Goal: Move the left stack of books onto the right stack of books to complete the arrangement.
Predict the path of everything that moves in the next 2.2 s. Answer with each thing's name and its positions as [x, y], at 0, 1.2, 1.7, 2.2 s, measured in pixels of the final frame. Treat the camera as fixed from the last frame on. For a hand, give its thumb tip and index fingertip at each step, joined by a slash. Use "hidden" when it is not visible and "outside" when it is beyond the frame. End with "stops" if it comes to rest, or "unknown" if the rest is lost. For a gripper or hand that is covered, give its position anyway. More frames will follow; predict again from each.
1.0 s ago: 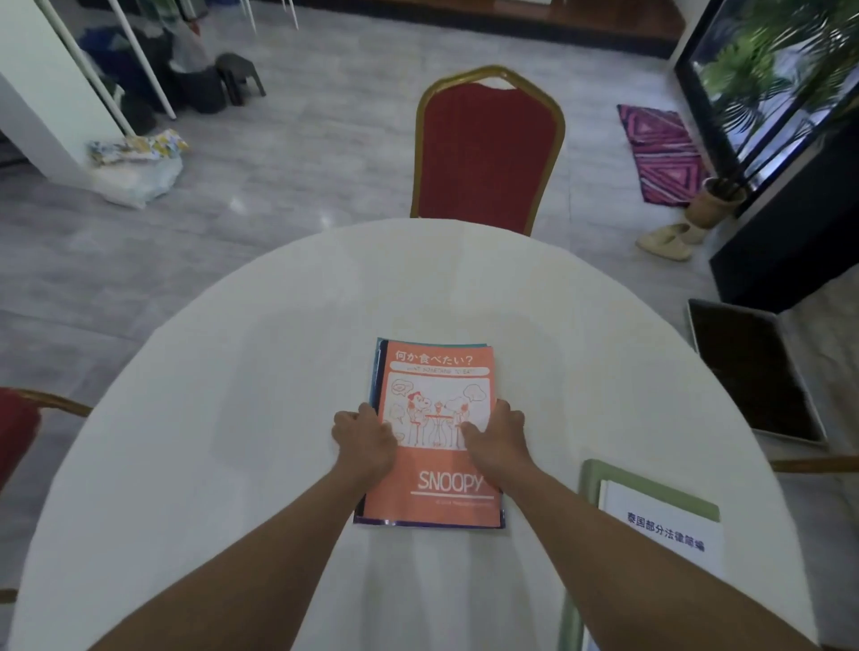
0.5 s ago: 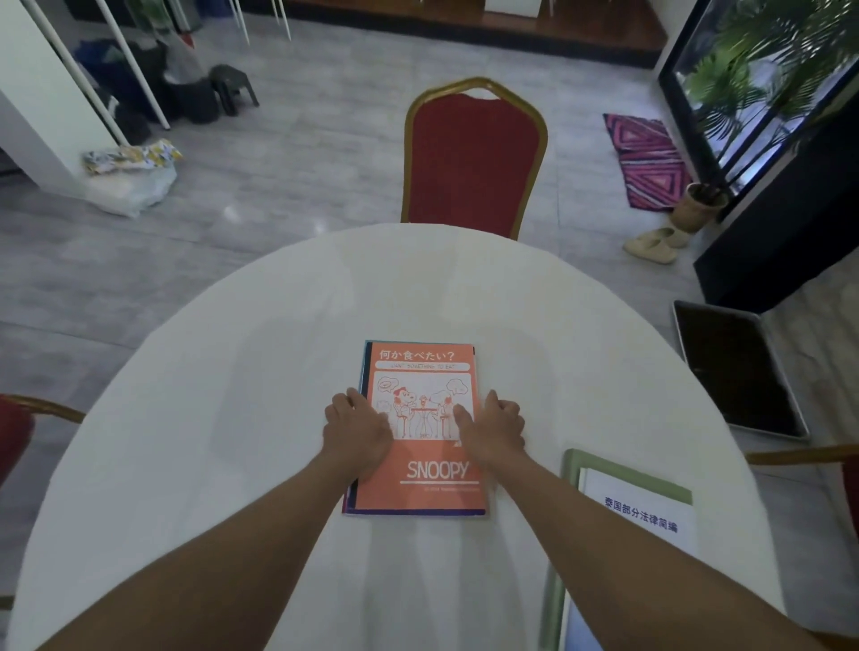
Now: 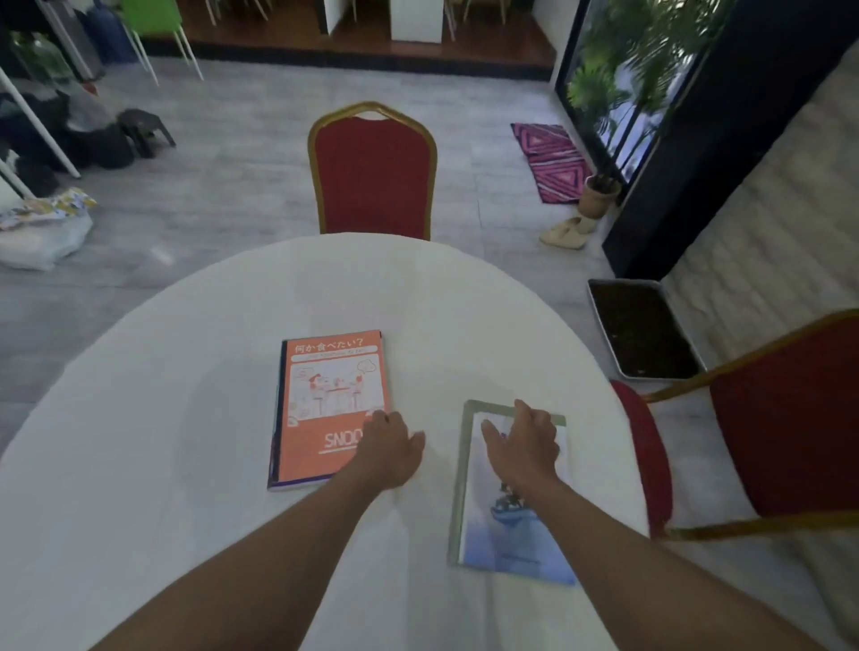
book stack with white-blue cover and green book: [513, 494] [443, 433] [349, 403] [338, 405]
left hand: [418, 429]/[395, 423] [413, 427]/[393, 423] [313, 400]/[296, 404] [302, 404]/[287, 406]
right hand: [487, 419]/[518, 405] [459, 421]/[489, 422] [360, 385]/[391, 385] [350, 386]/[370, 379]

